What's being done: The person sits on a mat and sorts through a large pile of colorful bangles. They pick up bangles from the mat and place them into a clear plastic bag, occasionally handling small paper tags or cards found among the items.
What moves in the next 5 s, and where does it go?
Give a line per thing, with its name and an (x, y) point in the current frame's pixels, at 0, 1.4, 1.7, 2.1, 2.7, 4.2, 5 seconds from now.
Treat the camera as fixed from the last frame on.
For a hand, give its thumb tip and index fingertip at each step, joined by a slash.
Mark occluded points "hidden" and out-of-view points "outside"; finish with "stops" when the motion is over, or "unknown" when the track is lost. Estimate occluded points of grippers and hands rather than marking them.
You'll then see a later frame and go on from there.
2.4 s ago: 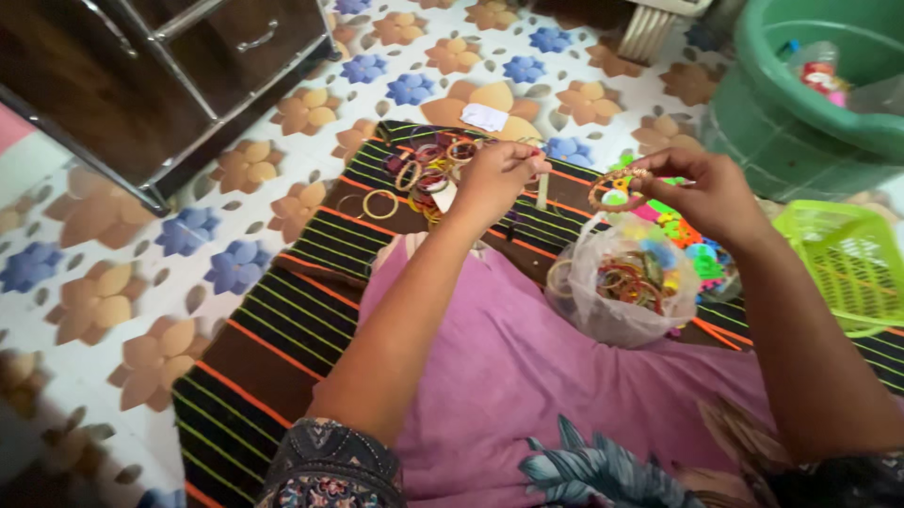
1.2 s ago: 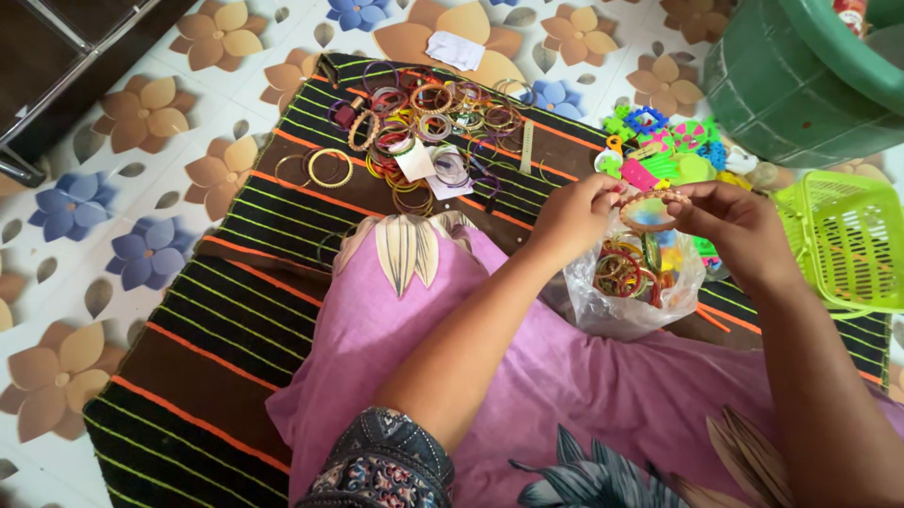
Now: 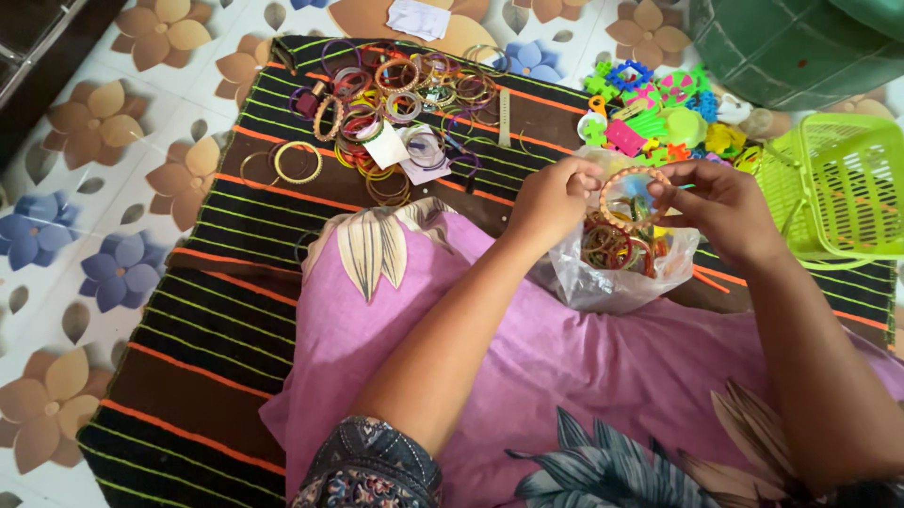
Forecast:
peach beaded bangle: (633, 198) (629, 214) (627, 215) (628, 219) (624, 229) (614, 227) (614, 227)
left hand: (578, 181)/(596, 170) (504, 239)/(504, 242) (503, 242)/(501, 244) (506, 238)/(508, 238) (505, 208)/(496, 208) (612, 182)/(609, 172) (619, 200)/(626, 191)
right hand: (665, 191)/(660, 181) (656, 209)/(652, 197) (651, 212)/(645, 199) (650, 215)/(646, 203) (644, 228)/(644, 205) (648, 215)/(643, 199) (660, 205)/(654, 194)

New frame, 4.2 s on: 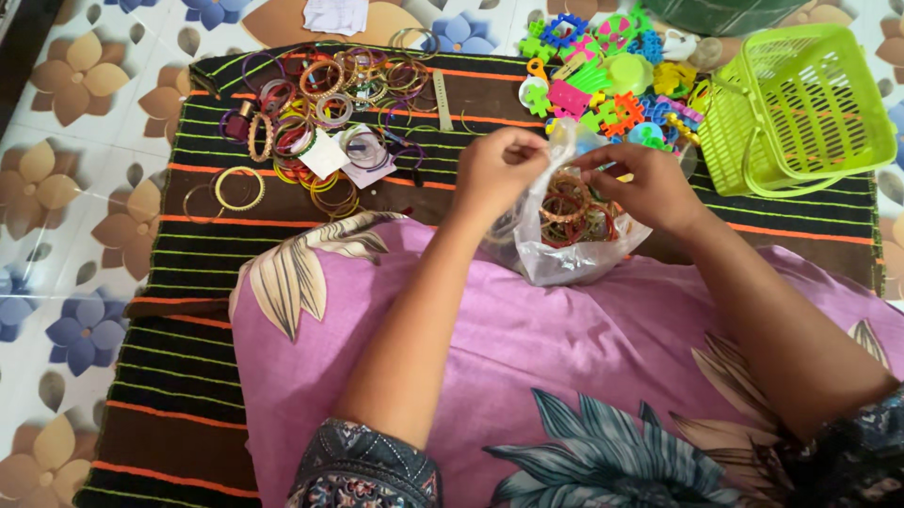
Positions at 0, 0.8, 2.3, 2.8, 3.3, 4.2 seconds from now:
peach beaded bangle: (260, 137) (260, 137) (260, 137) (260, 137) (260, 137) (309, 133)
left hand: (545, 156)/(542, 146) (554, 172)/(560, 162) (566, 156)/(558, 153) (546, 167)/(523, 152) (339, 109)/(324, 102) (300, 121)/(312, 129)
right hand: (588, 181)/(582, 166) (598, 169)/(592, 158) (584, 175)/(572, 162) (602, 186)/(599, 165) (429, 151)/(417, 123) (347, 174)/(339, 131)

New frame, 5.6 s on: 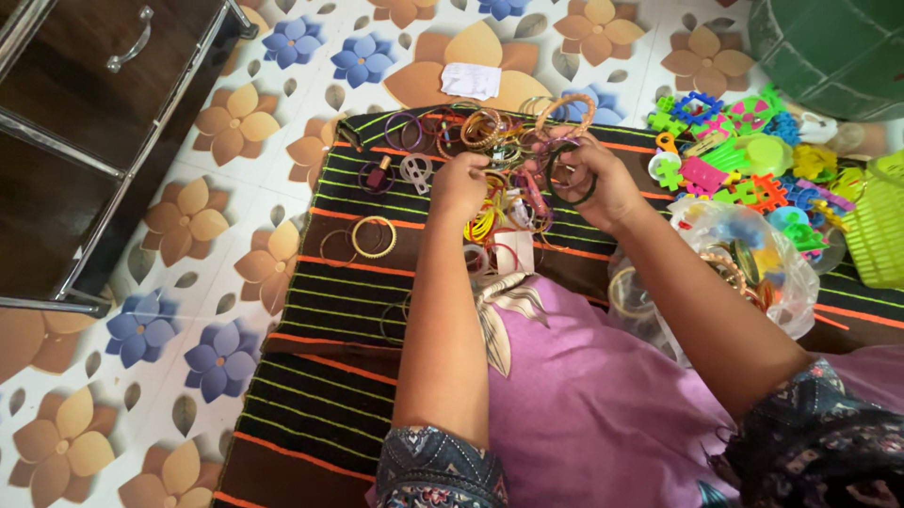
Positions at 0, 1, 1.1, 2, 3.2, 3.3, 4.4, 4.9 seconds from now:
peach beaded bangle: (565, 119) (585, 209) (597, 209) (607, 212) hidden hidden hidden hidden
dark green bangle: (571, 174) hidden hidden hidden hidden hidden (552, 220) (599, 201)
left hand: (478, 173)/(483, 161) (489, 166)/(494, 154) (499, 160)/(504, 152) (618, 175)/(618, 180) (525, 203)/(533, 175) (526, 206)/(534, 182) (528, 190)/(536, 178) (548, 180)/(560, 161)
right hand: (567, 158)/(552, 132) (585, 190)/(579, 193) (602, 188)/(591, 190) (631, 185)/(603, 180) (559, 308)/(546, 296) (559, 306)/(544, 287) (557, 242)/(555, 221) (615, 213)/(615, 206)

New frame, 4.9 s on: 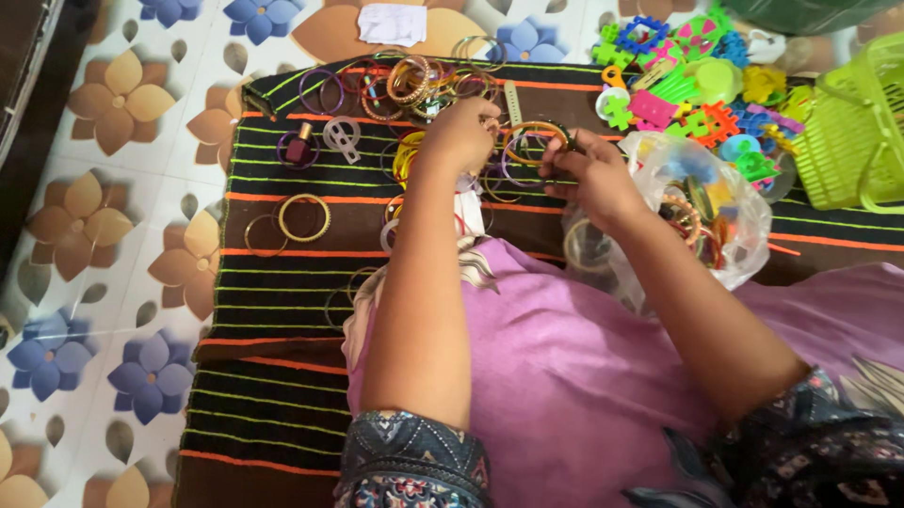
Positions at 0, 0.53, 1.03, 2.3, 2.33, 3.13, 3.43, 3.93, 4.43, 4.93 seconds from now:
dark green bangle: (541, 147) (756, 177) (769, 181) (721, 190) (721, 194) (669, 169) (665, 171) hidden hidden hidden
orange bangle: (535, 144) (752, 158) (729, 193) hidden hidden (807, 201) (799, 198) (788, 191) (797, 188) (768, 195)
bunch of red and gold bangles: hidden (624, 174) (669, 197) (673, 175) (672, 176) (652, 203) (651, 206) (662, 202) (664, 197) (668, 190)
left hand: (486, 131)/(497, 109) (640, 135)/(651, 106) (672, 153)/(671, 137) (705, 191)/(676, 133) (706, 191)/(678, 132) (673, 179)/(659, 139) (668, 181)/(655, 142) (677, 185)/(675, 154) (683, 186)/(685, 158) (693, 189)/(695, 157)
right hand: (558, 158)/(557, 150) (791, 189)/(787, 175) (763, 217)/(753, 193) (715, 233)/(724, 199) (715, 232)/(725, 197) (754, 202)/(767, 165) (750, 204)/(762, 164) (740, 198)/(759, 153) (746, 194)/(763, 149) (759, 177)/(750, 150)

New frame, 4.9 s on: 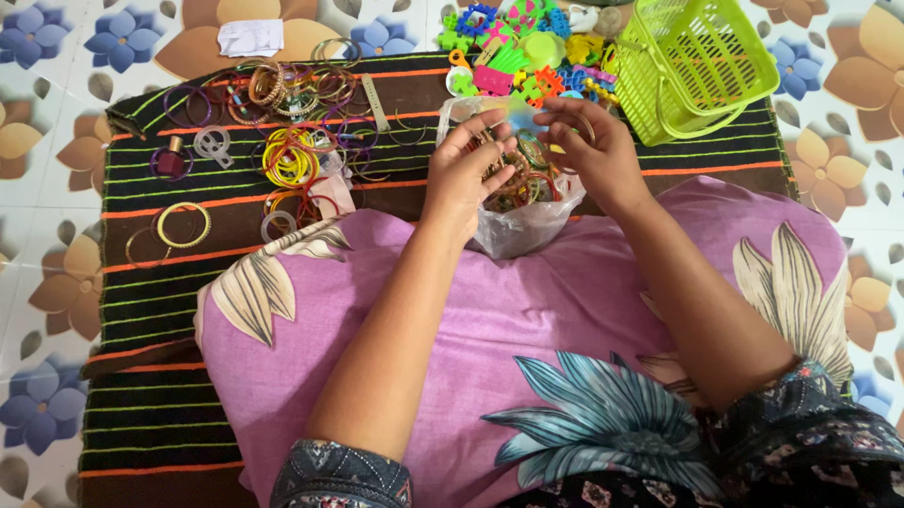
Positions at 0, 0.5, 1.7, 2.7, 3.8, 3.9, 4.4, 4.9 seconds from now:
orange bangle: (569, 143) hidden hidden (514, 145) (533, 155) (527, 175) hidden hidden
turquoise and white bangle: hidden (554, 146) (529, 143) hidden hidden hidden hidden hidden
bunch of red and gold bangles: (483, 148) (481, 144) (466, 147) (470, 150) (469, 154) (464, 153) (488, 153) (492, 153)
left hand: (501, 144)/(500, 116) (501, 146)/(497, 114) (494, 154)/(482, 122) (491, 151)/(484, 116) (490, 147)/(488, 131) (483, 149)/(478, 122) (514, 156)/(506, 120) (517, 160)/(516, 118)
right hand: (557, 128)/(549, 106) (558, 129)/(556, 122) (558, 139)/(556, 126) (546, 152)/(547, 134) (554, 147)/(557, 134) (553, 164)/(548, 148) (538, 163)/(525, 140) (534, 178)/(524, 149)

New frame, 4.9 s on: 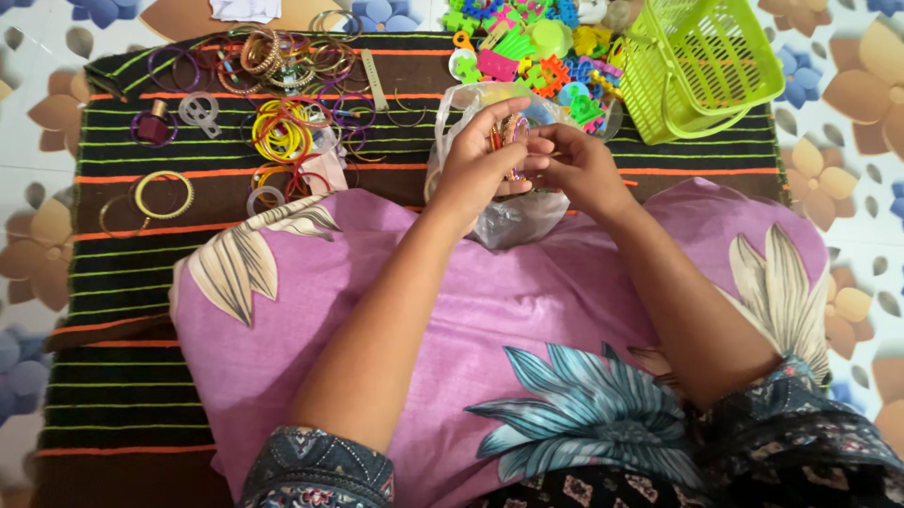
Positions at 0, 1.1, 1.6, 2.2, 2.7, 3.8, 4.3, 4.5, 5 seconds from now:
purple and silver bangle: (514, 138) (536, 136) (531, 149) (530, 169) (525, 169) hidden hidden hidden (534, 190)
bunch of red and gold bangles: (497, 138) (471, 133) (469, 133) (470, 143) (479, 146) (490, 157) (500, 156) (498, 157) (528, 41)
left hand: (523, 147)/(523, 103) (492, 133)/(485, 109) (491, 136)/(485, 111) (492, 141)/(489, 115) (493, 140)/(495, 123) (493, 146)/(493, 131) (496, 145)/(499, 127) (497, 144)/(501, 126) (530, 32)/(541, 14)
right hand: (537, 167)/(528, 137) (560, 133)/(554, 121) (559, 144)/(553, 134) (561, 165)/(561, 154) (551, 160)/(548, 145) (539, 160)/(535, 144) (541, 160)/(539, 137) (535, 161)/(534, 133) (552, 70)/(537, 75)

